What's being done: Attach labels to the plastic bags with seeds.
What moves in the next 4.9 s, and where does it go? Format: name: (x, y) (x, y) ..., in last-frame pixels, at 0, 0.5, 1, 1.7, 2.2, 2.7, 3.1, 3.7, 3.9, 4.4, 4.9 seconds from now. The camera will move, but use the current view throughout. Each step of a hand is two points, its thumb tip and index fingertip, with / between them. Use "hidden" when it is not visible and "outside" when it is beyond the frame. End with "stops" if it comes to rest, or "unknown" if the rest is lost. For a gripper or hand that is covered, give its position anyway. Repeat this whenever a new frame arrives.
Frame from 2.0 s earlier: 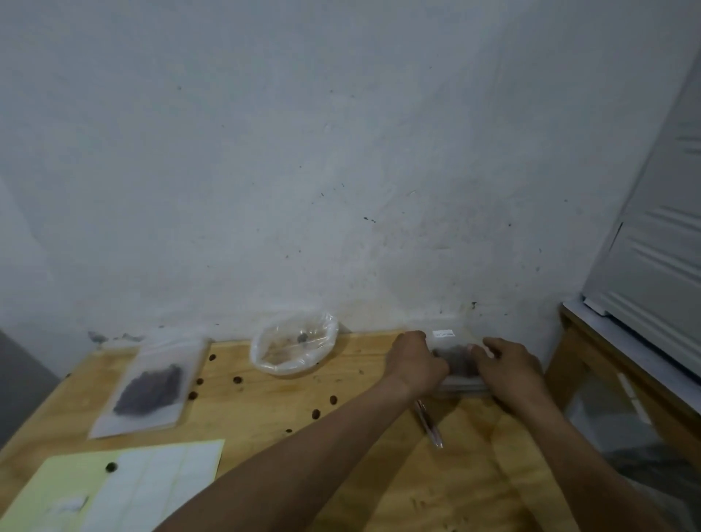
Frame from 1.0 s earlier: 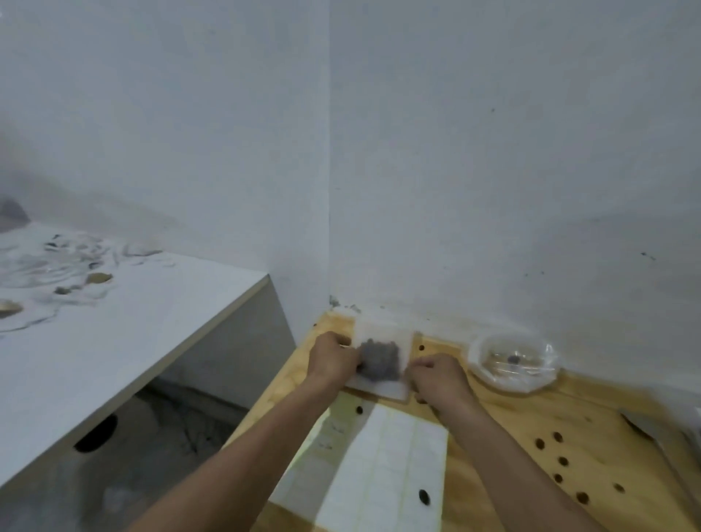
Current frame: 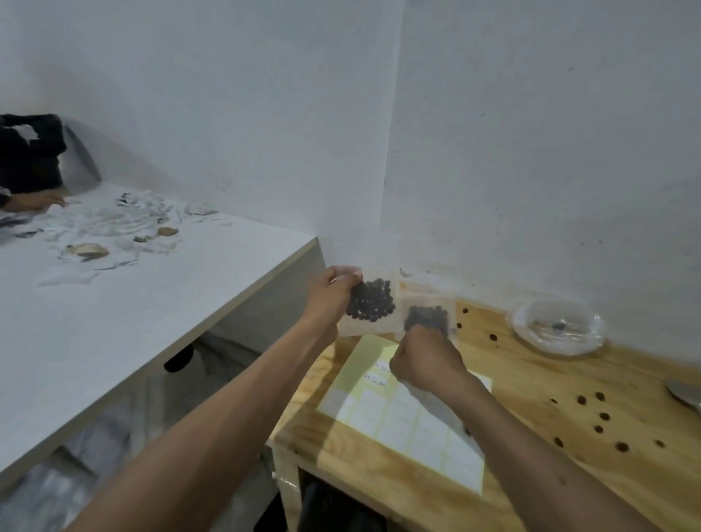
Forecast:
clear plastic bag of seeds: (370, 297) (405, 318) (437, 322) (471, 332) (542, 335) outside outside outside stops
clear plastic bag of seeds: (426, 318) (426, 318) (426, 318) (426, 318) (426, 318) (426, 318) (426, 318) (426, 318) (426, 318) (432, 314) (375, 285)
small white label: (384, 366) (414, 280) (447, 281) (481, 287) (562, 289) outside outside outside stops
left hand: (359, 272)/(362, 276) (395, 278)/(402, 279) (442, 272)/(441, 285) (471, 292)/(473, 293) (546, 294)/(539, 305) outside outside (635, 310)/(615, 292) (494, 290)/(478, 275) (422, 296)/(419, 301) (363, 258)/(363, 267)
right hand: (408, 363)/(413, 368) (427, 283)/(429, 280) (456, 278)/(453, 277) (485, 285)/(487, 295) (565, 333)/(566, 331) outside outside outside (556, 308)/(546, 311) (461, 332)/(453, 334) (392, 368)/(408, 378)

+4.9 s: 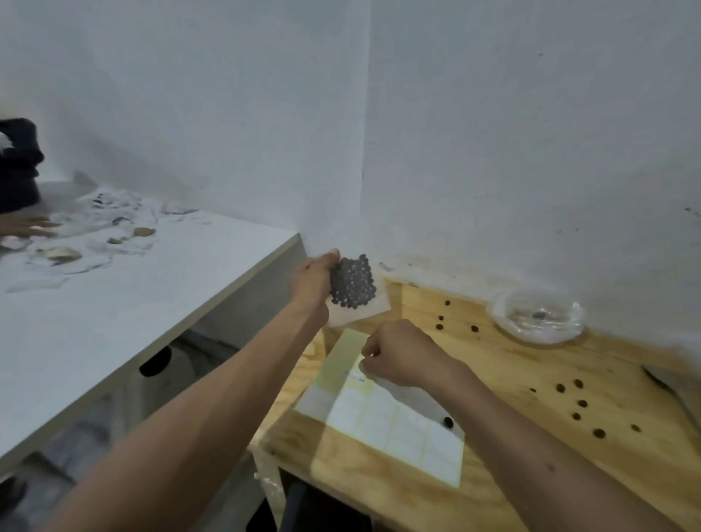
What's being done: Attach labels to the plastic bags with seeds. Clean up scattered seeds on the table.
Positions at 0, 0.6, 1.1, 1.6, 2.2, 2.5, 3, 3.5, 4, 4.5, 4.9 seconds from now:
clear plastic bag of seeds: (353, 281) (350, 294) (400, 312) (417, 314) (444, 320) (467, 319) outside outside outside outside outside
small white label: (358, 375) (349, 371) (404, 270) (431, 274) (460, 272) (489, 268) outside outside outside outside hidden
left hand: (340, 253)/(341, 262) (333, 258)/(339, 266) (390, 264)/(401, 270) (420, 270)/(423, 276) (449, 271)/(453, 285) (471, 266)/(472, 280) outside/(692, 337) outside outside (572, 283)/(554, 265) (396, 299)/(378, 291)
right hand: (371, 364)/(386, 374) (360, 362)/(382, 377) (413, 267)/(413, 267) (436, 267)/(438, 266) (459, 267)/(463, 273) (485, 288)/(486, 292) outside outside outside (664, 303)/(664, 291) (447, 315)/(448, 308)

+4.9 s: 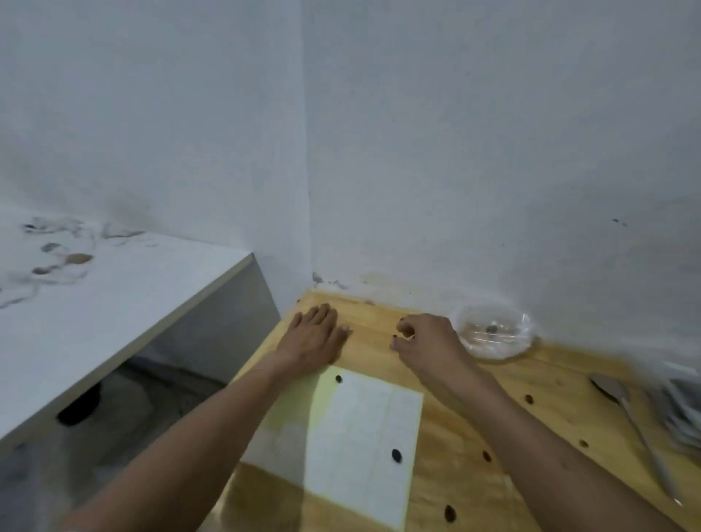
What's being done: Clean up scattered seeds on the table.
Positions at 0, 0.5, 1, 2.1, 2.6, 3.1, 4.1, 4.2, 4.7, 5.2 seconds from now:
dark brown seed: (396, 455) (396, 455) (396, 455) (396, 455) (396, 455) (396, 455) (394, 435) hidden hidden hidden
left hand: (346, 321)/(331, 312) (342, 328)/(329, 307) (341, 327)/(331, 308) (342, 328)/(332, 313) (343, 328)/(333, 314) (342, 328)/(332, 314) (407, 361)/(394, 331) (408, 360)/(392, 331) (441, 366)/(400, 331) (468, 361)/(426, 329)
right hand: (395, 337)/(397, 328) (398, 320)/(389, 321) (393, 320)/(393, 324) (426, 320)/(412, 330) (390, 328)/(389, 343) (324, 380)/(332, 385) (392, 439)/(408, 449) (429, 405)/(434, 416) outside/(436, 507) (556, 390)/(553, 403)

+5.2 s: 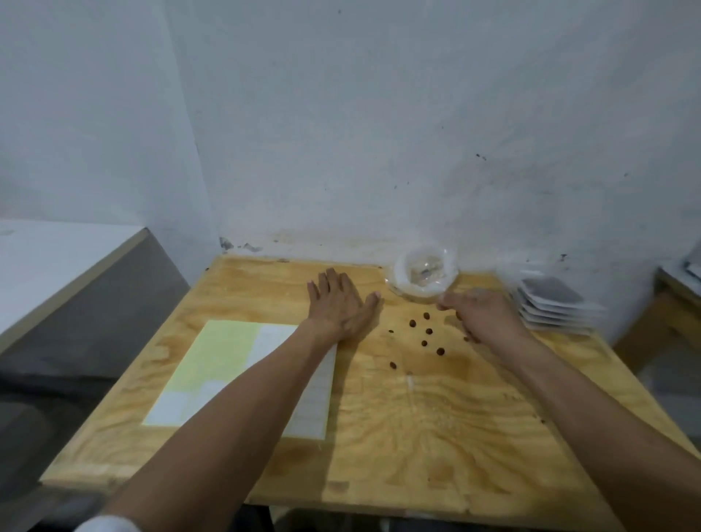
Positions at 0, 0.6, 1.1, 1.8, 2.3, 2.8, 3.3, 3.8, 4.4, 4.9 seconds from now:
dark brown seed: (426, 316) (452, 308) hidden hidden hidden hidden hidden hidden hidden hidden
dark brown seed: (428, 330) (428, 330) (428, 330) (428, 330) (428, 330) (475, 304) hidden hidden hidden hidden
dark brown seed: (424, 343) (424, 343) (424, 343) (424, 343) (424, 343) (424, 343) (424, 343) (424, 343) (453, 323) hidden
right hand: (442, 299)/(441, 310) (449, 302)/(447, 303) (399, 319)/(402, 321) (417, 322)/(424, 325) (436, 306)/(440, 317) (471, 295)/(472, 300) (458, 333)/(462, 335) (451, 314)/(447, 324) (449, 313)/(448, 319) (428, 349)/(437, 348)

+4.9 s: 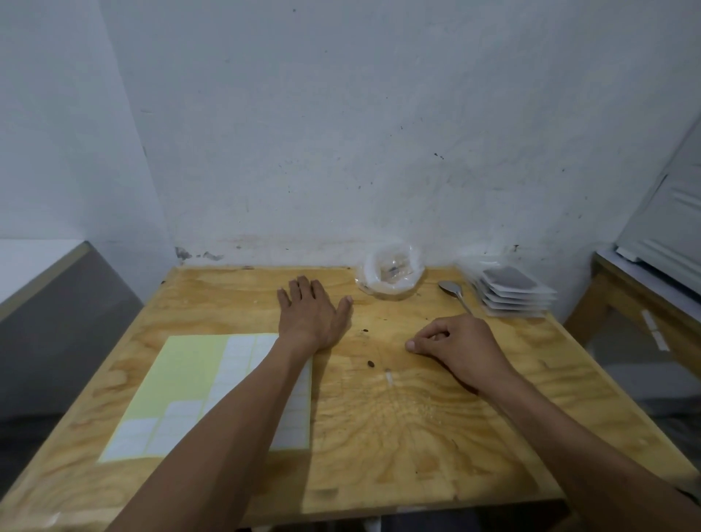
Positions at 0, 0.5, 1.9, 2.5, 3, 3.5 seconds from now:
bowl-shaped rolled plastic bag: (392, 270) (392, 270) (371, 248) outside outside outside
left hand: (346, 297)/(311, 283) (346, 296)/(312, 280) (344, 279)/(341, 254) (691, 404)/(693, 364) outside outside
right hand: (404, 344)/(413, 342) (362, 362)/(369, 359) (425, 287)/(437, 298) outside outside outside

